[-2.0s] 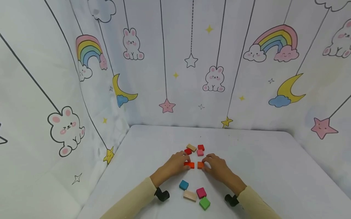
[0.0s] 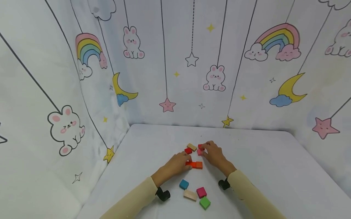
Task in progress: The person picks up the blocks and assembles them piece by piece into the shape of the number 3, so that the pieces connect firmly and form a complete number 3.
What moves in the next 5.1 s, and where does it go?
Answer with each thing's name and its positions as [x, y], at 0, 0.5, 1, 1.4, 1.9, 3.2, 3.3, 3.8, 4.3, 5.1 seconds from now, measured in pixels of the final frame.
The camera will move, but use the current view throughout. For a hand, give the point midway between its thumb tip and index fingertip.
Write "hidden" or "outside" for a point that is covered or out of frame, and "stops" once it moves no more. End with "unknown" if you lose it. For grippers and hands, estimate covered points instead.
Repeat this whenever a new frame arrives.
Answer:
light pink block: [200, 152] [201, 154] [201, 156] [202, 159] stops
small red block: [201, 147] [201, 147] [201, 147] [201, 147] [201, 147] [200, 153] stops
right hand: [202, 152] [201, 154] [203, 157] [203, 160] [205, 153] [203, 152] [203, 152] [203, 153] [201, 150] [195, 150]

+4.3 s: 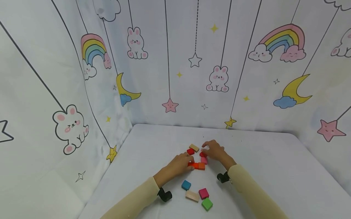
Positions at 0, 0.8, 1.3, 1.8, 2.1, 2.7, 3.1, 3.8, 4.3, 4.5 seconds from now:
right hand: [203, 151] [198, 151] [198, 152] [192, 151] [188, 152] [193, 150] [195, 152] [191, 150] [187, 151] [188, 151]

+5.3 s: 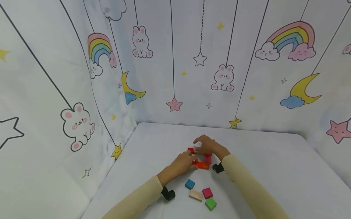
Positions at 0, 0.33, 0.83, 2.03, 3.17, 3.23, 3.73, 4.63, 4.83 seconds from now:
magenta block: [207, 193] [207, 193] [208, 193] [209, 174] stops
green block: [211, 204] [211, 204] [211, 204] [211, 204] [211, 204] [211, 204] [210, 195] [210, 186] [210, 186]
right hand: [196, 148] [204, 152] [208, 191] [211, 176] [212, 188] [212, 193] [212, 199] [213, 189] [213, 189]

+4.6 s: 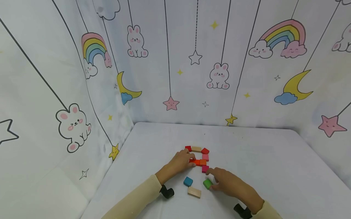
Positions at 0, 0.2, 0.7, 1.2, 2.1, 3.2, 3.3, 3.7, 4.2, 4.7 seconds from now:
green block: [208, 183] [207, 183] [206, 178] stops
natural wood rectangular block: [194, 192] [194, 192] [194, 192] [194, 192] [194, 192] [184, 182] [184, 181] [189, 177] [192, 176] [194, 176]
blue block: [188, 181] [188, 181] [188, 181] [188, 181] [188, 181] [181, 176] stops
right hand: [210, 186] [210, 186] [209, 183] [209, 182] [199, 199] [188, 184] [188, 183] [193, 180] [197, 181] [199, 180]

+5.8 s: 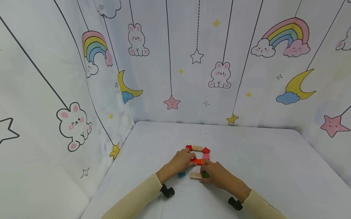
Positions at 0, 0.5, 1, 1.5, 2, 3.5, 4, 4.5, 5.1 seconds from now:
right hand: [202, 181] [203, 181] [203, 182] [202, 182] [202, 182] [184, 178] [187, 180] stops

